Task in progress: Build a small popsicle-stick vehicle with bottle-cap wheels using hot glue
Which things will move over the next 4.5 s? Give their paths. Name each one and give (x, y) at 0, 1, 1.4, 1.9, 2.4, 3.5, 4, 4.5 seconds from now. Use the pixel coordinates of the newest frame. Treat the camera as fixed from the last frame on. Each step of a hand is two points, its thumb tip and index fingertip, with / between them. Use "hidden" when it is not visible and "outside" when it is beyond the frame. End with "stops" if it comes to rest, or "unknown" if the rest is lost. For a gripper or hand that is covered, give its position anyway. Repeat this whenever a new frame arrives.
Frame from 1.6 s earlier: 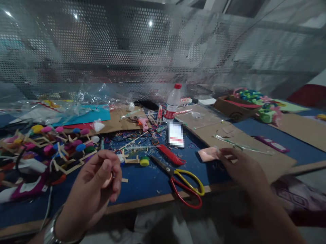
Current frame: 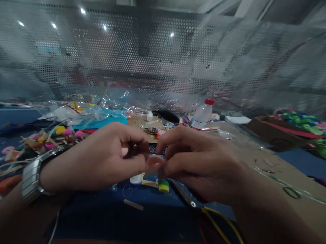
small plastic bag of peach clay: (155, 163) (152, 160) (151, 161) (153, 163) (154, 165) (156, 169) (158, 169) (164, 154)
left hand: (153, 159)/(144, 170) (158, 148)/(154, 162) (155, 145)/(148, 159) (159, 146)/(150, 158) (157, 146)/(149, 155) (160, 153)/(151, 160) (161, 151)/(151, 159) (173, 142)/(165, 146)
right hand: (161, 169)/(163, 179) (158, 167)/(154, 173) (159, 161)/(155, 151) (163, 158)/(161, 153) (167, 158)/(162, 156) (175, 158)/(166, 163) (168, 166)/(168, 166) (171, 146)/(174, 129)

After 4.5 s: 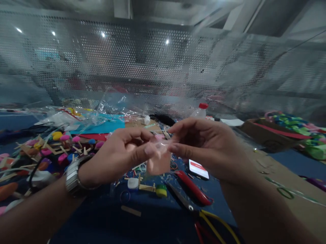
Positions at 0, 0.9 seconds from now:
left hand: (167, 147)/(160, 151) (159, 144)/(162, 152)
right hand: (165, 151)/(168, 134) (156, 154)/(165, 156)

